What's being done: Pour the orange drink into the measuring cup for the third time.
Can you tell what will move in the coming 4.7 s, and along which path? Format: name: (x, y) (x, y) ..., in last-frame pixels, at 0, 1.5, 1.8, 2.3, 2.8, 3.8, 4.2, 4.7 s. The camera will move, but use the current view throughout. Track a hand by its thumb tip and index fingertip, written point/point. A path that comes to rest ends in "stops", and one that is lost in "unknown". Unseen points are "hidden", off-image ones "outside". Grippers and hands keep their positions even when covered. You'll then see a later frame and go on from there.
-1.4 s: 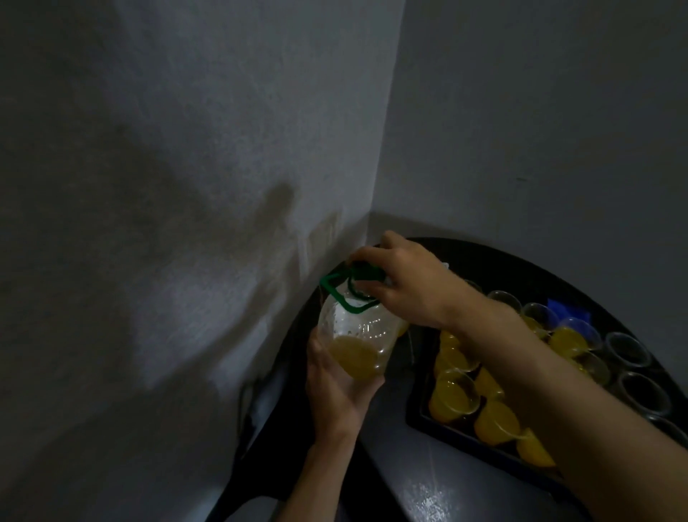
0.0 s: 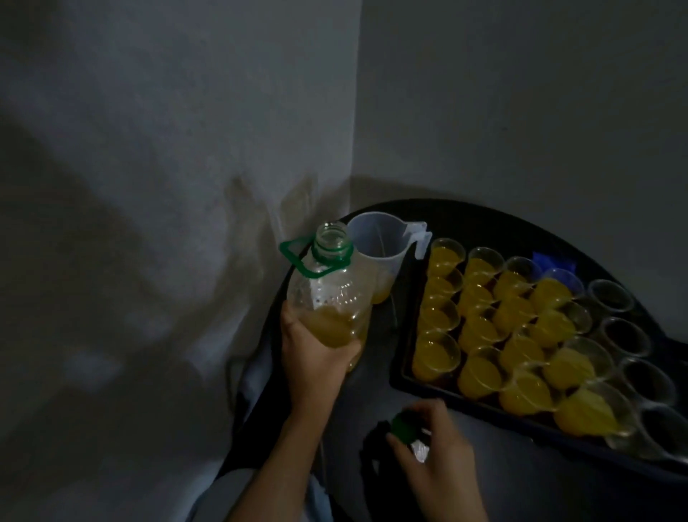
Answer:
large clear plastic bottle with green handle: (330, 305) (329, 283) (328, 273) (314, 275) (295, 275) (285, 267) (277, 260) (275, 253)
left hand: (363, 342)/(292, 303) (351, 319)/(285, 272) (357, 306)/(278, 230) (340, 292)/(307, 202) (326, 282)/(315, 192) (315, 280)/(319, 195) (314, 270)/(323, 186) (312, 265)/(323, 180)
right hand: (384, 449)/(402, 414) (333, 235)/(335, 205) (375, 187)/(372, 171) (394, 190)/(383, 170) (394, 196)/(381, 185) (380, 216)/(370, 207) (379, 214)/(369, 208) (379, 210)/(371, 207)

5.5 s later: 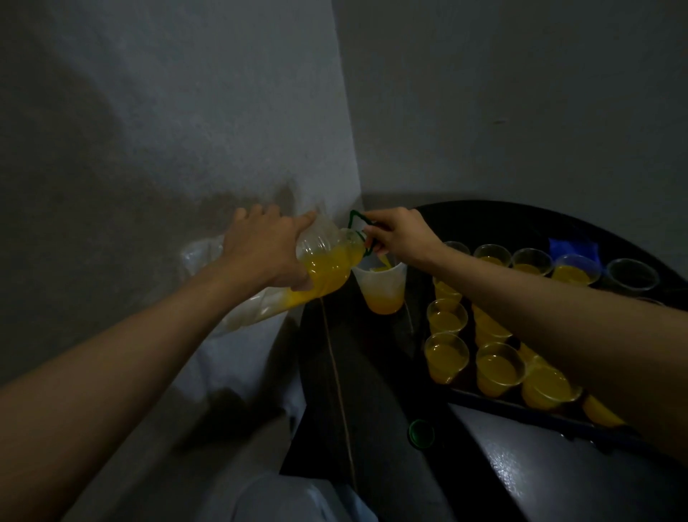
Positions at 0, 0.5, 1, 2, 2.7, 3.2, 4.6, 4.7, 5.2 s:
large clear plastic bottle with green handle: (277, 274) (272, 267) (269, 259) (270, 242) (272, 234) (273, 227) (326, 290) (323, 300) (327, 326)
left hand: (311, 283)/(314, 206) (306, 279)/(312, 200) (303, 273)/(312, 194) (306, 263)/(323, 186) (310, 259)/(334, 185) (308, 258)/(339, 186) (350, 322)/(277, 249) (352, 334)/(276, 269) (363, 360)/(281, 320)
right hand: (368, 225)/(359, 220) (368, 221)/(360, 219) (370, 218)/(359, 215) (376, 220)/(365, 213) (379, 227)/(369, 217) (377, 233)/(366, 229) (359, 202)/(347, 169) (354, 226)/(342, 177) (384, 377)/(375, 343)

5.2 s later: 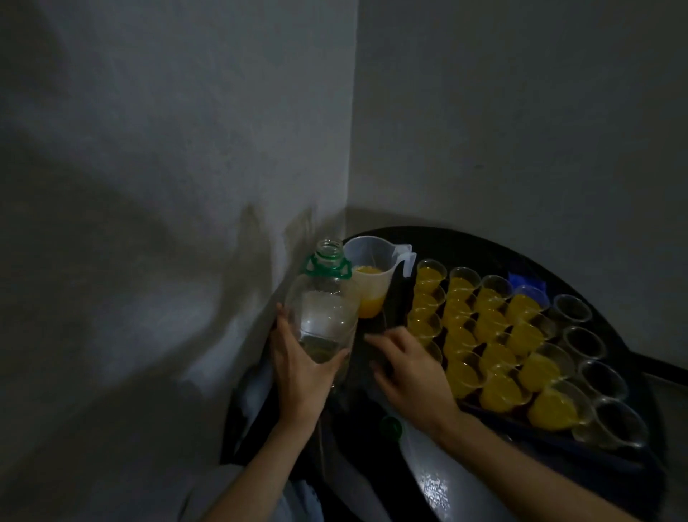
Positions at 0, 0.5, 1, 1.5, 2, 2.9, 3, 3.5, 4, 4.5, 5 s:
green bottle cap: (390, 428) (388, 421) (394, 280) (325, 247) (329, 259) (331, 258) (328, 259) stops
left hand: (350, 352)/(278, 304) (356, 362)/(282, 315) (357, 357)/(287, 316) (353, 355)/(285, 314) (358, 355)/(287, 311) (351, 351)/(285, 311) (349, 354)/(284, 311) (350, 354)/(280, 313) (347, 346)/(280, 312) (359, 351)/(277, 314) (428, 376)/(416, 340)
right hand: (373, 366)/(366, 335) (372, 428)/(387, 398) (380, 280)/(398, 269) (325, 254)/(329, 216) (332, 267)/(313, 243) (311, 264)/(331, 253) (306, 260)/(337, 262) (309, 246)/(328, 252) (305, 267)/(327, 253) (447, 225)/(444, 233) (417, 233)/(414, 231)

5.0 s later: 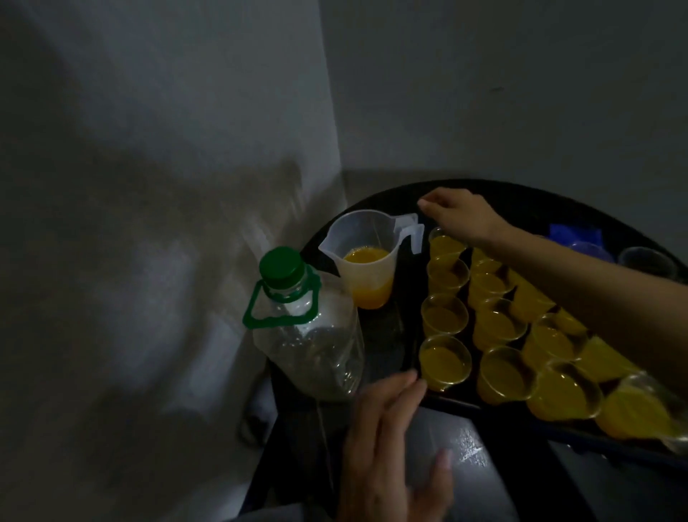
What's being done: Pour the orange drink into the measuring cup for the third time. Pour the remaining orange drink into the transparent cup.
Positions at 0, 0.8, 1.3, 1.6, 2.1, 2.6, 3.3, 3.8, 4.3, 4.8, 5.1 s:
translucent plastic measuring cup: (364, 256) (366, 250) (373, 227) (421, 193) outside outside outside outside outside outside outside
left hand: (449, 433)/(426, 372) (401, 282)/(336, 275) (414, 278)/(339, 246) (458, 261)/(376, 195) outside/(666, 180) outside outside outside outside outside outside
right hand: (421, 200)/(417, 195) (388, 220)/(381, 225) (399, 197)/(393, 205) (464, 162)/(455, 170) outside outside outside outside outside outside outside

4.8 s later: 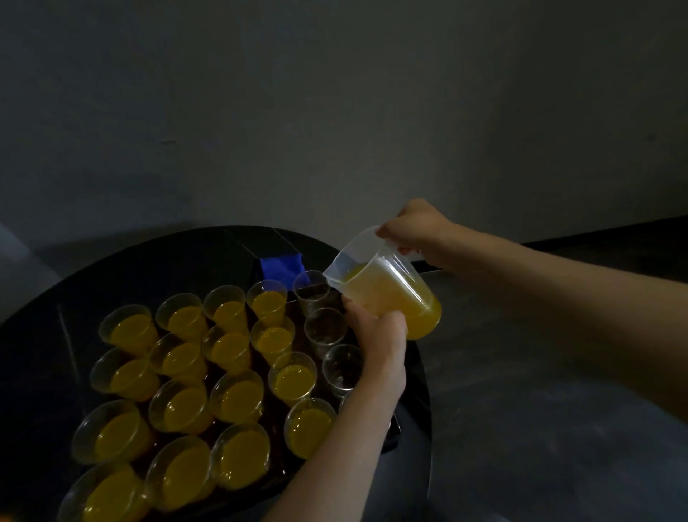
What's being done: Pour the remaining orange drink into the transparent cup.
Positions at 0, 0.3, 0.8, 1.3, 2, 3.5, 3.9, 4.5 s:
translucent plastic measuring cup: (386, 283) (382, 284) (379, 286) (380, 290) (379, 288) (385, 278) (382, 278) (372, 272)
left hand: (404, 332)/(350, 281) (401, 329)/(344, 282) (397, 329)/(342, 286) (393, 328)/(344, 289) (394, 331)/(342, 283) (394, 331)/(349, 276) (392, 328)/(346, 275) (381, 326)/(334, 270)
right hand: (379, 230)/(387, 240) (375, 230)/(384, 238) (366, 231)/(374, 235) (366, 230)/(373, 234) (360, 224)/(368, 230) (365, 211)/(374, 220) (362, 210)/(371, 219) (377, 216)/(381, 230)

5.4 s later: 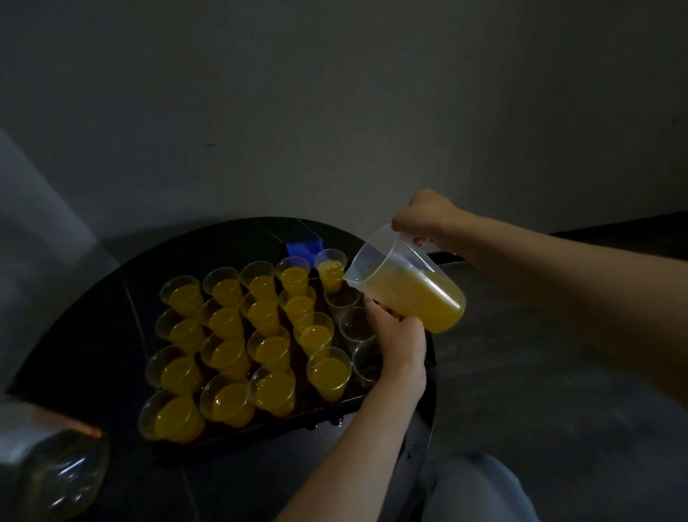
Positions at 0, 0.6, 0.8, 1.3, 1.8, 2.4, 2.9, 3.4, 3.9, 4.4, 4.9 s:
left hand: (422, 319)/(373, 275) (427, 319)/(376, 281) (427, 323)/(380, 281) (424, 321)/(378, 279) (424, 321)/(378, 279) (425, 321)/(375, 278) (419, 317)/(372, 278) (416, 315)/(369, 280) (423, 315)/(374, 271) (416, 308)/(372, 274) (407, 306)/(375, 275)
right hand: (396, 220)/(403, 230) (391, 222)/(397, 231) (388, 221)/(395, 229) (389, 221)/(394, 230) (391, 220)/(396, 229) (387, 220)/(392, 229) stops

